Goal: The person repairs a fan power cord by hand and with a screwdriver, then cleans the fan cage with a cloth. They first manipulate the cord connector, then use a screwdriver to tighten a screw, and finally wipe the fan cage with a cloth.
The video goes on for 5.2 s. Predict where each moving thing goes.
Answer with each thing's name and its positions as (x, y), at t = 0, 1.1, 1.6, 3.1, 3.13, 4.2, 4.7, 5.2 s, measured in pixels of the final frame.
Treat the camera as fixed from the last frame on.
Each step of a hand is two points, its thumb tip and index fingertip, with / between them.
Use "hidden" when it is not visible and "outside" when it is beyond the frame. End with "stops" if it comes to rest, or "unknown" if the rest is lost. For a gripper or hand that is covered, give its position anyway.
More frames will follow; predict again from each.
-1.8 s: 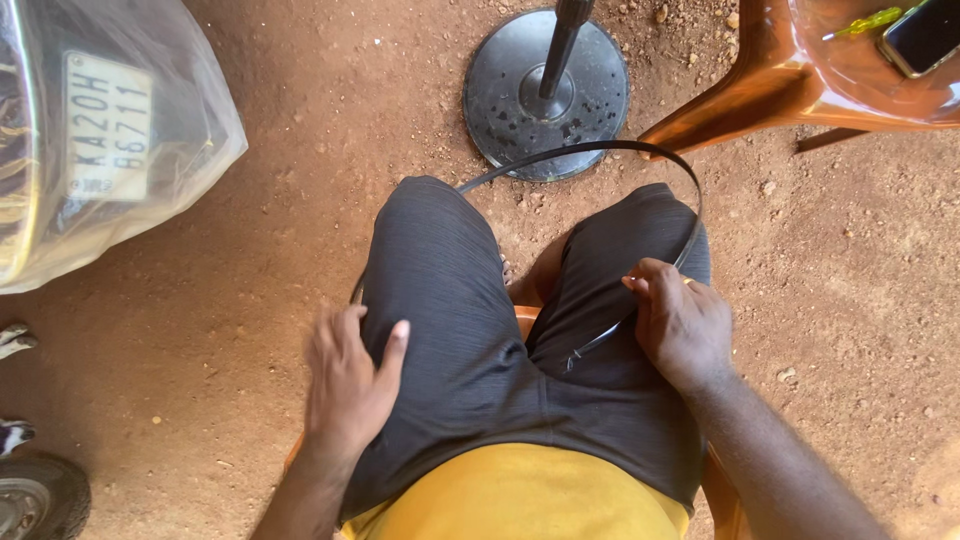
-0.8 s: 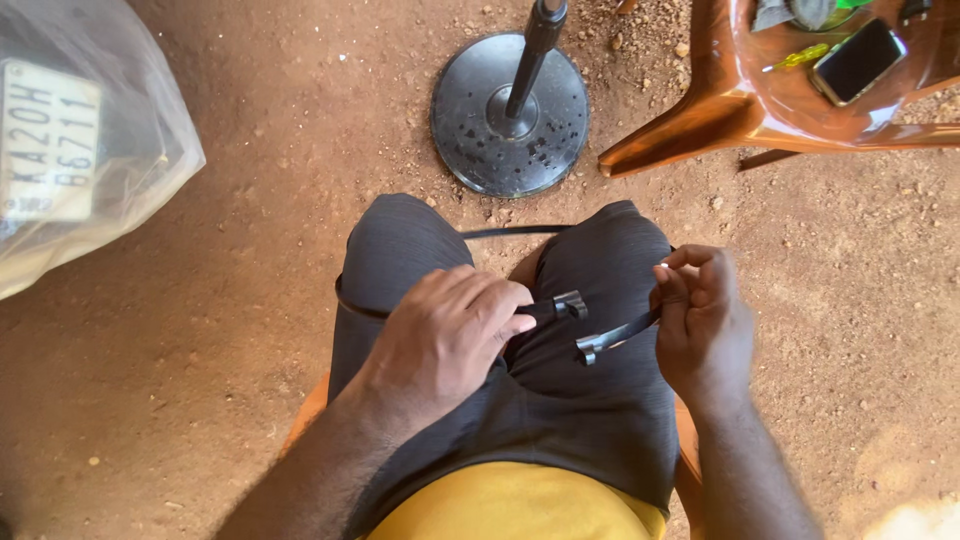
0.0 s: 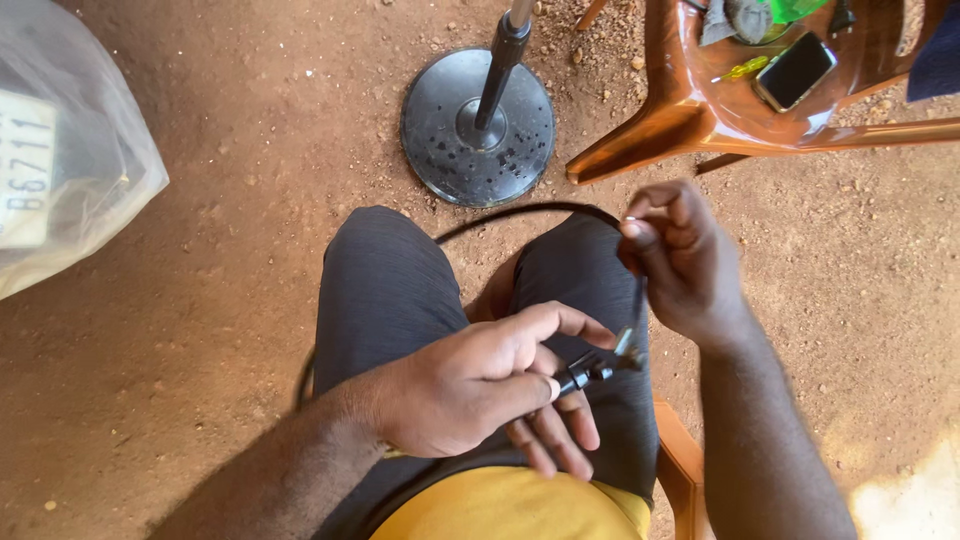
black plastic fan guard rim band: (458, 229) (446, 200) (449, 206) (422, 183) (421, 182) (367, 197) (373, 202) (399, 193)
small metal screw: (630, 220) (586, 221) (579, 220) (578, 322) (577, 320) hidden hidden hidden
left hand: (552, 384)/(607, 342) (602, 343)/(657, 371) (582, 323)/(641, 373) (533, 266)/(577, 319) (534, 268)/(577, 321) (544, 285)/(576, 338) (542, 287)/(577, 344) (546, 294)/(584, 358)
right hand: (630, 223)/(635, 218) (587, 227)/(591, 222) (581, 223)/(589, 218) (585, 339)/(596, 326) (586, 339)/(594, 324) (590, 341)/(614, 320) (586, 342)/(600, 317) (608, 349)/(612, 319)

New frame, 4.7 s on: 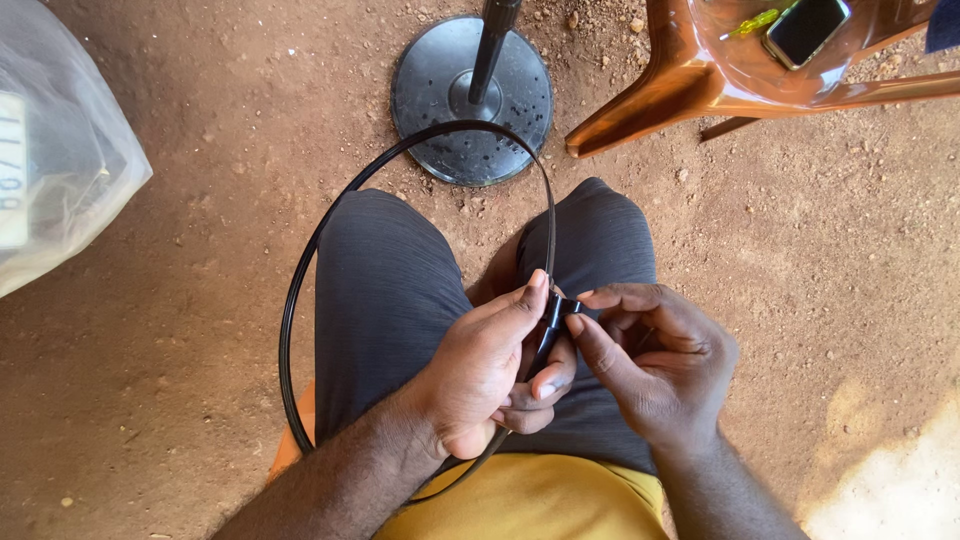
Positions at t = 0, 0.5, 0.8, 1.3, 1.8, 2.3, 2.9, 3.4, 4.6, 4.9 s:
black plastic fan guard rim band: (348, 189) (375, 178) (380, 178) (378, 179) (331, 196) (315, 193) (303, 181) (314, 177) (345, 185) (343, 184)
left hand: (532, 270)/(570, 327) (536, 277)/(579, 341) (536, 279)/(581, 341) (540, 285)/(581, 327) (546, 285)/(581, 327) (544, 287)/(580, 332) (544, 297)/(573, 329) (548, 303)/(565, 343) (555, 308)/(567, 357) (553, 307)/(565, 356)
right hand: (580, 325)/(594, 298) (603, 331)/(606, 299) (626, 291)/(606, 286) (577, 338)/(596, 312) (571, 331)/(592, 311) (561, 330)/(582, 296) (561, 324)/(579, 301) (586, 333)/(616, 298) (578, 294)/(581, 288) (577, 288)/(576, 285)

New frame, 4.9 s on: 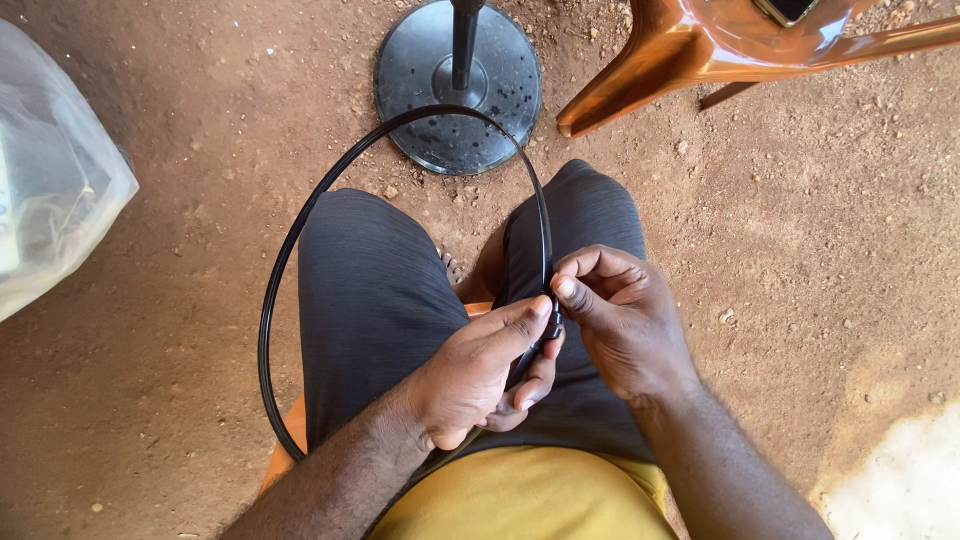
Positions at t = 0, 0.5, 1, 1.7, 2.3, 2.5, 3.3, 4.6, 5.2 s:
black plastic fan guard rim band: (315, 195) (316, 194) (326, 188) (349, 173) (361, 173) (366, 177) (370, 176) (386, 182) (389, 183)
left hand: (538, 303)/(552, 352) (541, 303)/(556, 353) (541, 302)/(556, 352) (539, 301)/(555, 353) (547, 306)/(564, 361) (547, 307)/(564, 367) (544, 304)/(557, 367) (547, 309)/(555, 373) (544, 312)/(550, 378)
right hand: (562, 281)/(561, 278) (572, 281)/(566, 287) (575, 294)/(568, 292) (565, 306)/(565, 298) (570, 319)/(574, 309) (576, 331)/(574, 312) (572, 317)/(577, 309) (571, 320)/(576, 318) (578, 334)/(574, 326)

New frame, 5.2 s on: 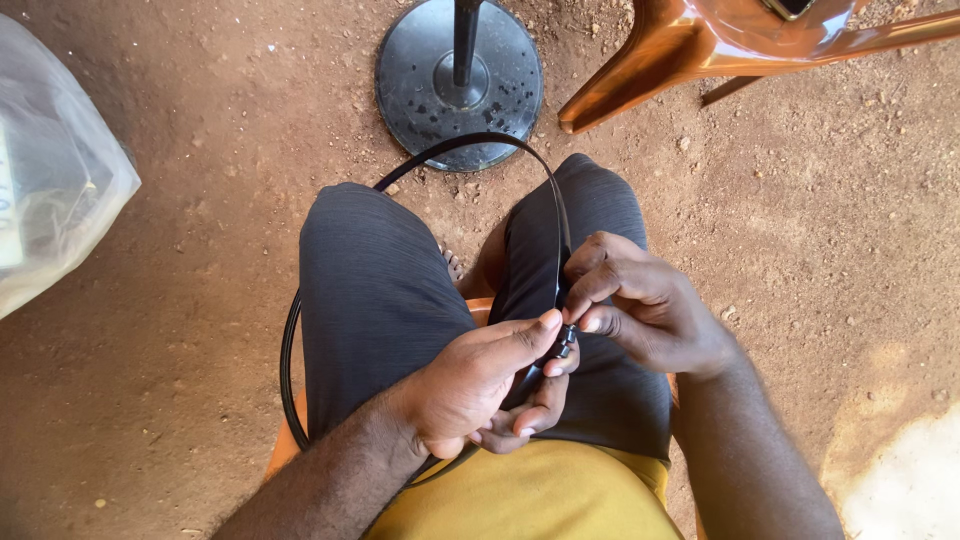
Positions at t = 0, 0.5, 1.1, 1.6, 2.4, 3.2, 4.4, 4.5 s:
black plastic fan guard rim band: (390, 179) (396, 179) (390, 174) (396, 181) (393, 179) (395, 180) (409, 183) (402, 175)

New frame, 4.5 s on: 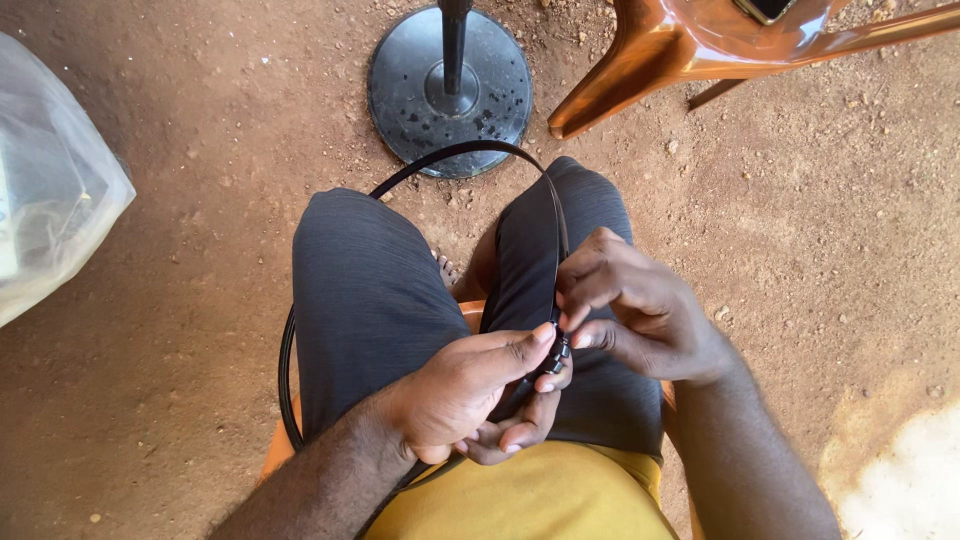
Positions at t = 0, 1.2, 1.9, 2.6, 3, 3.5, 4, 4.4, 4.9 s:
black plastic fan guard rim band: (387, 185) (387, 190) (382, 189) (345, 179) (332, 186) stops
left hand: (539, 321)/(546, 389) (538, 322)/(548, 390) (542, 324)/(552, 394) (528, 299)/(552, 365) (532, 303)/(552, 365) (531, 301)/(550, 370) (529, 297)/(548, 363) stops
right hand: (571, 344)/(572, 325) (552, 341)/(548, 330) (573, 344)/(572, 333) (558, 368)/(567, 307) (551, 356)/(566, 315) (558, 354)/(568, 317) (561, 356)/(564, 307) (563, 366)/(564, 303) (551, 375)/(572, 299)

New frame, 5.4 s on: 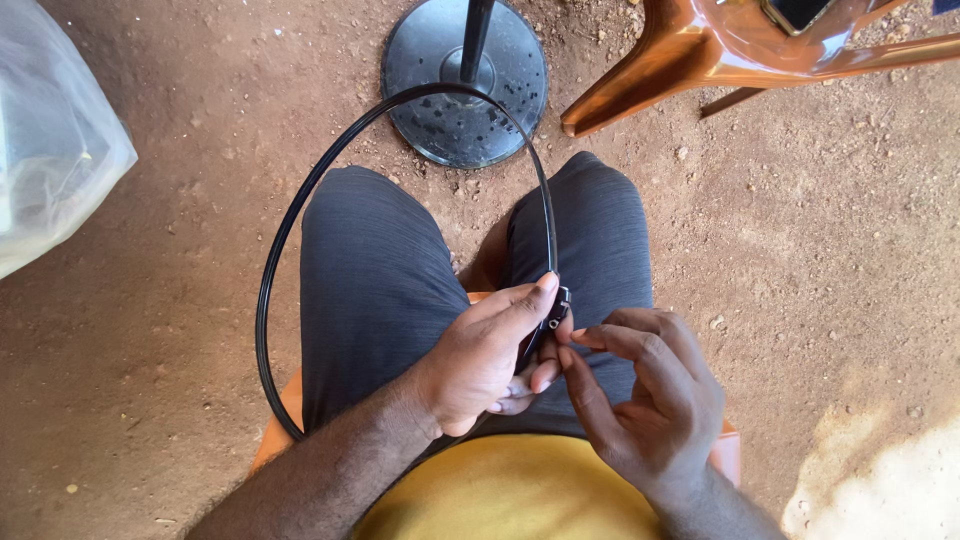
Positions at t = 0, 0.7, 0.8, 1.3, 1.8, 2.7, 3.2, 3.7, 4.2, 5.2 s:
black plastic fan guard rim band: (315, 175) (260, 154) (265, 157) (273, 148) (280, 157) (322, 177) (316, 176) (317, 176) (312, 173) (308, 170)
small metal nut: hidden hidden hidden (632, 305) (592, 308) hidden hidden hidden hidden hidden
left hand: (542, 281)/(563, 339) (551, 287)/(576, 315) (550, 283)/(575, 311) (518, 264)/(544, 313) (520, 266)/(546, 315) (538, 272)/(578, 315) (547, 275)/(585, 318) (546, 276)/(584, 328) (546, 278)/(590, 329) (540, 281)/(590, 308)
right hand: (565, 349)/(591, 327) (560, 338)/(565, 313) (555, 337)/(563, 313) (646, 312)/(650, 301) (613, 326)/(610, 303) (573, 332)/(587, 318) (557, 336)/(570, 314) (563, 335)/(588, 317) (563, 331)/(584, 283) (559, 335)/(571, 291)

